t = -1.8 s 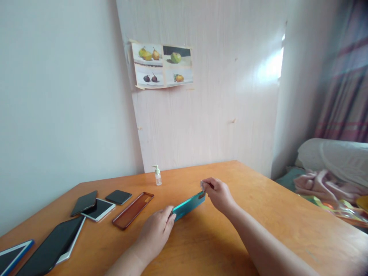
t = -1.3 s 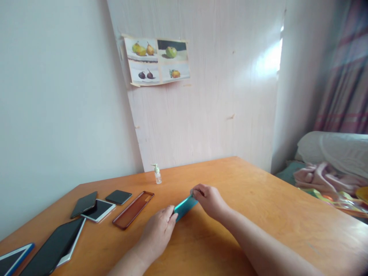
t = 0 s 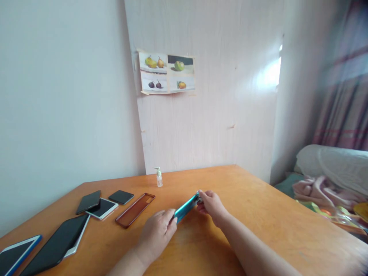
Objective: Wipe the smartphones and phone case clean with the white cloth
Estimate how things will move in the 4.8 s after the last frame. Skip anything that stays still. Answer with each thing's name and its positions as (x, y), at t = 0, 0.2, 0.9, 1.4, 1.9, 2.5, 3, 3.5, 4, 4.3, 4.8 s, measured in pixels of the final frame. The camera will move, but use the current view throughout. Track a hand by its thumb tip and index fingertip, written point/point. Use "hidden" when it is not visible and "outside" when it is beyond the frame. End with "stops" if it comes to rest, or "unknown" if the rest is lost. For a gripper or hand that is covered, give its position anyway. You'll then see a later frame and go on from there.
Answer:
teal smartphone with black screen: (186, 209) (191, 212) (195, 240) outside hidden hidden hidden hidden hidden hidden hidden
small white cloth: (200, 196) (199, 197) (218, 204) outside hidden hidden hidden hidden hidden hidden hidden
left hand: (176, 218)/(176, 222) (180, 226)/(183, 224) (199, 270)/(178, 230) outside unknown
right hand: (199, 191)/(199, 198) (196, 194)/(201, 200) (213, 208)/(216, 205) outside unknown

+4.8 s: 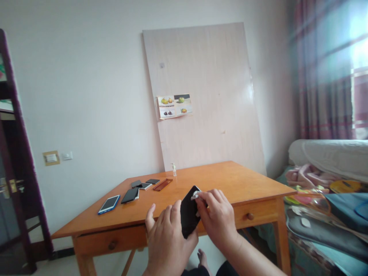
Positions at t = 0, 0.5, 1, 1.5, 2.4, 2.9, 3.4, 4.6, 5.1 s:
small white cloth: (196, 196) (198, 189) (200, 191) (203, 195) (195, 215) (194, 208) (200, 192) (203, 197) (203, 198)
left hand: (188, 224)/(182, 204) (189, 227)/(186, 205) (189, 225)/(185, 204) (189, 222)/(183, 201) (191, 221)/(184, 202) (192, 225)/(187, 206) (193, 229)/(191, 208) (188, 220)/(183, 202) (189, 223)/(184, 203)
right hand: (201, 201)/(197, 200) (201, 195)/(198, 195) (205, 196)/(202, 194) (208, 199)/(205, 198) (202, 216)/(198, 216) (202, 211)/(197, 211) (203, 199)/(200, 200) (208, 204)/(204, 204) (207, 204)/(203, 204)

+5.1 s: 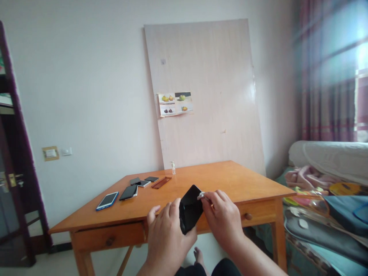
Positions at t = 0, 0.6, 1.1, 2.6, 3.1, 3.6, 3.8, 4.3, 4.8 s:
teal smartphone with black screen: (189, 209) (192, 209) (191, 215) (197, 226) (196, 225) (188, 205) (190, 206) (195, 208) (197, 214)
small white cloth: (201, 196) (186, 213) (190, 203) (201, 205) (207, 211) (202, 211) (202, 213) (205, 221) (220, 209)
left hand: (187, 221)/(182, 201) (187, 226)/(187, 207) (190, 230)/(189, 208) (194, 240)/(196, 217) (182, 227)/(193, 201) unknown
right hand: (205, 202)/(201, 202) (191, 213)/(188, 215) (196, 205)/(193, 208) (204, 209)/(201, 210) (206, 215)/(203, 220) (198, 214)/(201, 220) (198, 217)/(200, 223) (202, 221)/(204, 239) (219, 203)/(219, 205)

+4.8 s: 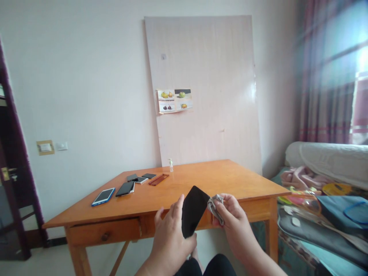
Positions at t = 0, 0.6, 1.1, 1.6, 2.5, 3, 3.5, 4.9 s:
teal smartphone with black screen: (193, 212) (194, 210) (193, 215) (195, 217) (195, 221) (195, 219) (193, 214) (191, 211)
small white cloth: (216, 207) (191, 220) (194, 215) (201, 200) (200, 197) (199, 194) (199, 201) (197, 206)
left hand: (187, 232)/(185, 197) (185, 231)/(187, 202) (186, 235)/(189, 204) (188, 238)/(191, 206) (190, 237)/(192, 206) (188, 236)/(191, 205) (186, 231)/(187, 203) (184, 228)/(185, 201)
right hand: (215, 201)/(215, 203) (198, 232)/(193, 217) (200, 216)/(199, 220) (204, 206)/(204, 208) (203, 200)/(201, 204) (202, 197)/(201, 201) (203, 203)/(203, 207) (203, 209)/(202, 212)

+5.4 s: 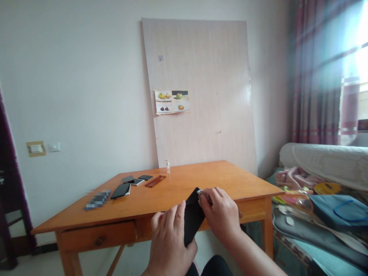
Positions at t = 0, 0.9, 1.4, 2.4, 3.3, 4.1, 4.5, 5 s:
small white cloth: (201, 195) (202, 195) (195, 202) (193, 211) (206, 199) (205, 196) (206, 195) (181, 223)
left hand: (184, 235)/(186, 205) (185, 236)/(188, 205) (186, 235)/(187, 206) (182, 231)/(179, 203) (181, 250)/(188, 213) (181, 246)/(192, 220) (183, 244)/(192, 218) (187, 238)/(192, 223)
right hand: (203, 200)/(202, 202) (205, 199)/(203, 202) (199, 206)/(198, 210) (198, 215)/(197, 217) (210, 194)/(208, 201) (207, 190)/(207, 198) (207, 191)/(208, 199) (187, 227)/(183, 223)

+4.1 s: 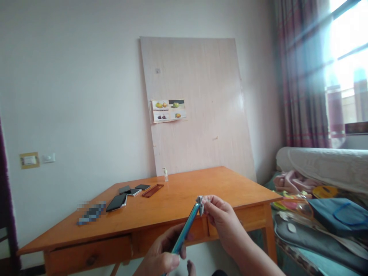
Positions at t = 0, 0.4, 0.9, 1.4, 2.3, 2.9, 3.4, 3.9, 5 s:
teal smartphone with black screen: (185, 231) (186, 232) (184, 228) (175, 232) (173, 233) (177, 223) (180, 234) (183, 237) (176, 219)
small white cloth: (201, 204) (202, 203) (177, 234) (177, 229) (178, 229) (182, 224) (188, 213) (189, 212) (205, 201)
left hand: (177, 260)/(189, 230) (179, 258)/(189, 229) (183, 251)/(189, 234) (170, 228)/(183, 227) (172, 229)/(182, 231) (176, 240)/(171, 214) (181, 251)/(176, 221) (184, 255)/(180, 223) (177, 233)/(170, 211)
right hand: (203, 198)/(203, 206) (203, 199)/(204, 208) (183, 238)/(179, 234) (185, 234)/(180, 232) (184, 231)/(181, 232) (188, 225)/(188, 225) (190, 221)/(190, 220) (190, 218)/(190, 215) (205, 198)/(206, 202)

